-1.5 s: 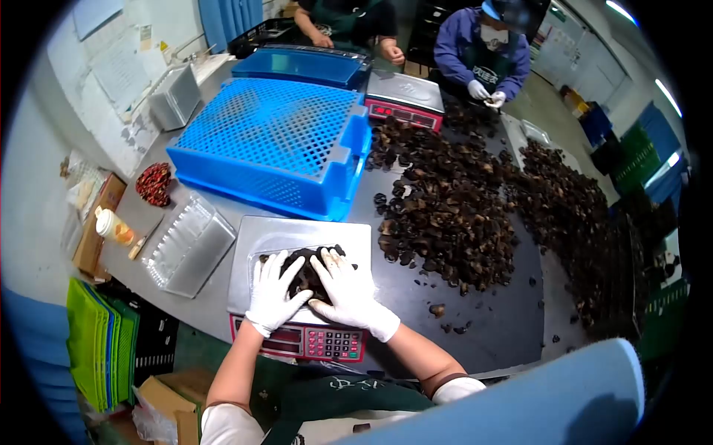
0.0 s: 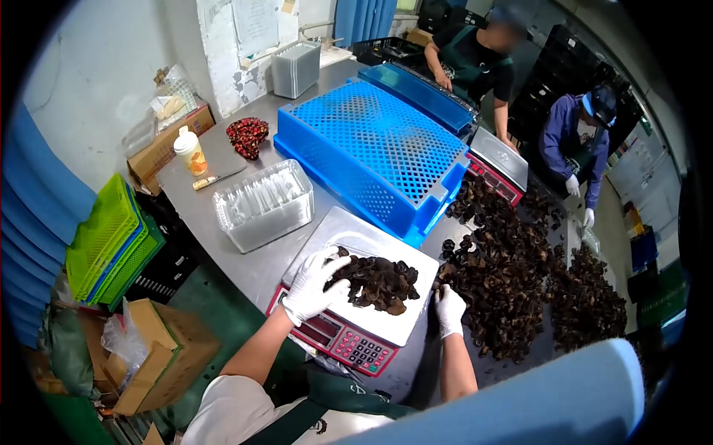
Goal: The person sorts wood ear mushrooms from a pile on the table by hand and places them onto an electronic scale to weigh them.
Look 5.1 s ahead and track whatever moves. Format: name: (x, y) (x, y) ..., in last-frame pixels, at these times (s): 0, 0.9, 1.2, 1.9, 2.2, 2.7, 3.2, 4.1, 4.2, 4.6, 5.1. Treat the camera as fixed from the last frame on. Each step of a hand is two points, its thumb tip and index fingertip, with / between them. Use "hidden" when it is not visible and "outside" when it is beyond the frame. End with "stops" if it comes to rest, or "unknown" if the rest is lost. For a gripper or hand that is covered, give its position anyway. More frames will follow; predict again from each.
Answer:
clear plastic tray of mushrooms: (373, 280) (373, 280) (373, 280) (373, 280) (373, 280) (373, 280) (373, 280) (373, 280) (373, 280) (373, 280) (377, 266)
small clump of dark mushrooms: hidden hidden hidden hidden hidden (343, 276) (312, 272) (402, 394) (401, 398) hidden hidden
left hand: (346, 284)/(347, 260) (315, 263)/(321, 248) (297, 270)/(298, 254) (297, 259)/(295, 244) (292, 259)/(292, 243) (362, 288)/(369, 277) (311, 272)/(310, 271) (391, 399)/(407, 388) (386, 394)/(403, 383) (316, 280)/(318, 267) (320, 252)/(323, 244)
right hand: (437, 291)/(442, 290) (423, 293)/(422, 278) (429, 308)/(432, 296) (437, 305)/(441, 296) (441, 293)/(448, 279) (446, 284)/(450, 277) (426, 273)/(427, 268) (407, 406)/(409, 394) (401, 409)/(403, 398) (440, 414)/(443, 414) (421, 301)/(424, 286)

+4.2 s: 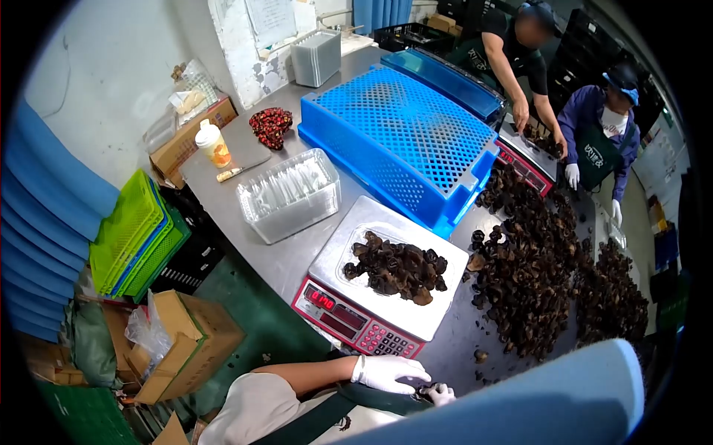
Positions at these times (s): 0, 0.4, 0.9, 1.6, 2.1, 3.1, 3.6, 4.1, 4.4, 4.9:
clear plastic tray of mushrooms: (394, 267) (394, 267) (400, 257) (416, 109) stops
clear plastic tray: hidden hidden hidden hidden (298, 197) (334, 214) (397, 271) stops
left hand: (409, 391)/(427, 379) (342, 272)/(344, 259) (347, 243)/(350, 236) (362, 149)/(353, 138) (289, 204)/(289, 202) (341, 228)/(338, 224) (389, 299)/(391, 291) (467, 329)/(481, 309) (491, 275)/(485, 258) (499, 324)/(504, 316)
right hand: (422, 404)/(425, 393) (460, 411)/(463, 411) (449, 296)/(452, 279) (458, 230)/(456, 218) (460, 342)/(461, 332) (503, 422)/(515, 433) (488, 399)/(508, 402) (535, 402)/(542, 400) (553, 340)/(561, 341) (501, 359)/(513, 345)

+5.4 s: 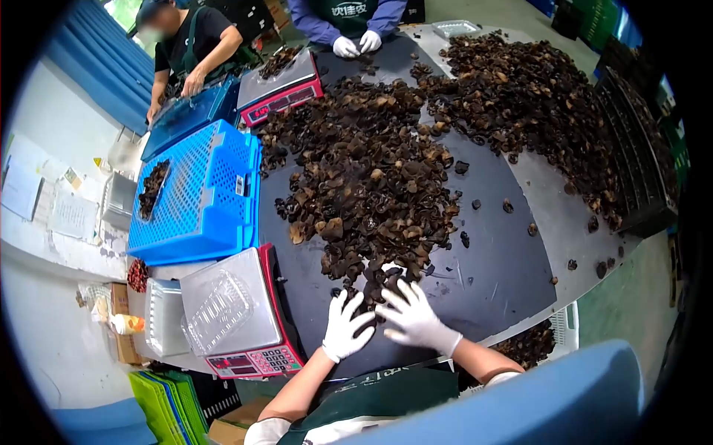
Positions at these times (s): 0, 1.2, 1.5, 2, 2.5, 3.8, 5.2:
left hand: (370, 329)/(372, 314) (344, 345)/(341, 336) (331, 315)/(331, 307) (314, 275)/(306, 263) (364, 333)/(362, 332) (351, 307)/(350, 292) (316, 327)/(314, 316)
right hand: (388, 333)/(379, 308) (405, 322)/(404, 309) (373, 317)/(368, 311) (442, 313)/(438, 311) (415, 334)/(421, 306) (367, 317)/(362, 300) (367, 314)/(370, 313)

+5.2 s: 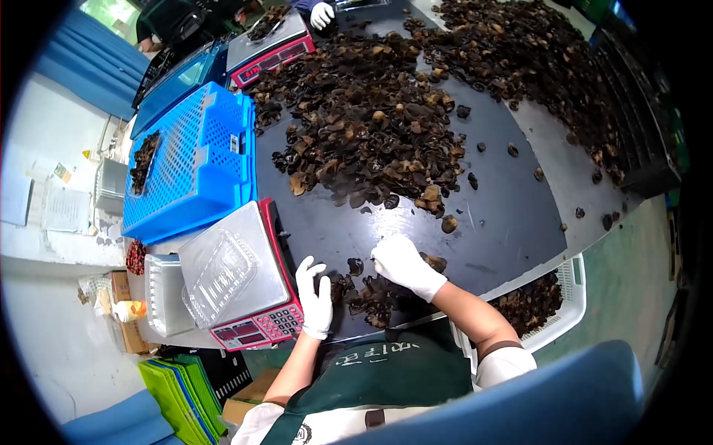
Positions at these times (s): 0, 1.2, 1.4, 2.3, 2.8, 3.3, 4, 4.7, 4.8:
handful of wood ear mushrooms: (363, 298) (363, 298) (363, 298) (357, 282) (194, 296) (197, 295) (203, 294) hidden hidden
handful of wood ear mushrooms: hidden (425, 286) (425, 286) (387, 268) (290, 246) (209, 280) (217, 265) hidden hidden
left hand: (325, 280)/(322, 267) (341, 284)/(329, 262) (351, 278)/(333, 254) (364, 273)/(360, 267) (184, 286)/(190, 274) (205, 292)/(191, 276) (182, 298)/(167, 282) (348, 269)/(354, 262) (362, 256)/(369, 249)
right hand: (378, 262)/(381, 261) (490, 297)/(492, 287) (467, 286)/(471, 268) (378, 273)/(371, 259) (280, 228)/(275, 233) (213, 292)/(195, 270) (379, 312)/(385, 281) (397, 271)/(395, 258) (405, 260)/(404, 252)

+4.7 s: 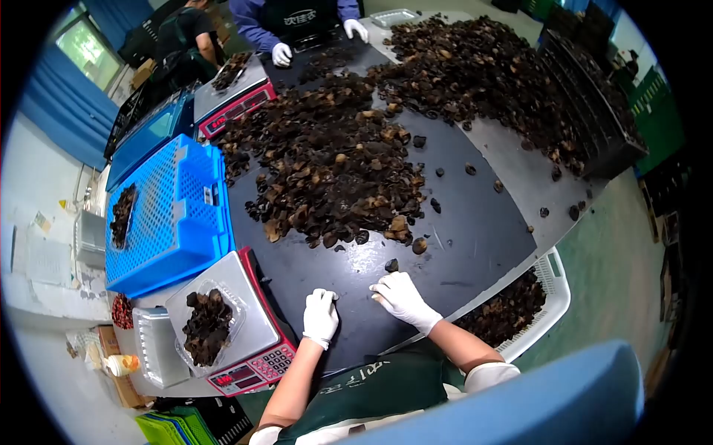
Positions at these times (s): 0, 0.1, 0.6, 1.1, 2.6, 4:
few wood ear mushroom pieces: (419, 245) (419, 245) (409, 250) (453, 251) (219, 312) hidden
left hand: (330, 305)/(336, 297) (341, 291)/(347, 284) (394, 246)/(402, 236) (415, 277)/(414, 264) (202, 364)/(194, 358) (201, 377)/(195, 370)
right hand: (376, 300)/(373, 288) (383, 288)/(380, 281) (413, 250)/(410, 242) (449, 250)/(455, 249) (221, 316)/(212, 309) (197, 374)/(196, 361)

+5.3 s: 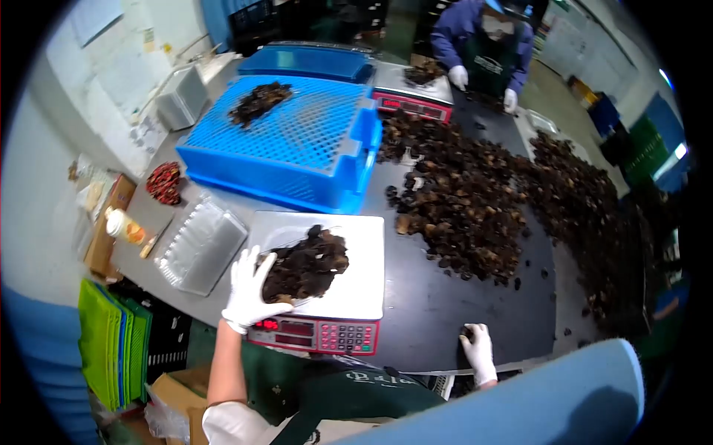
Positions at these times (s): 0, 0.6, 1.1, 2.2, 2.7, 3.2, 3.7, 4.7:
clear plastic tray: (301, 265) (301, 265) (301, 265) (301, 265) (301, 265) (301, 265) (311, 274) (284, 113)
small bunch of wood ear mushrooms: hidden (442, 264) (430, 275) hidden hidden hidden hidden hidden
left hand: (289, 308)/(272, 258) (312, 282)/(308, 258) (323, 257)/(323, 251) (371, 351)/(372, 335) (329, 290)/(315, 249) (305, 290)/(281, 242) (257, 293)/(255, 283) (240, 204)/(233, 191)
right hand: (462, 338)/(467, 328) (441, 271)/(445, 265) (424, 281)/(425, 263) (452, 346)/(453, 341) (337, 248)/(330, 240) (435, 256)/(439, 239) (373, 282)/(371, 264) (381, 221)/(377, 211)

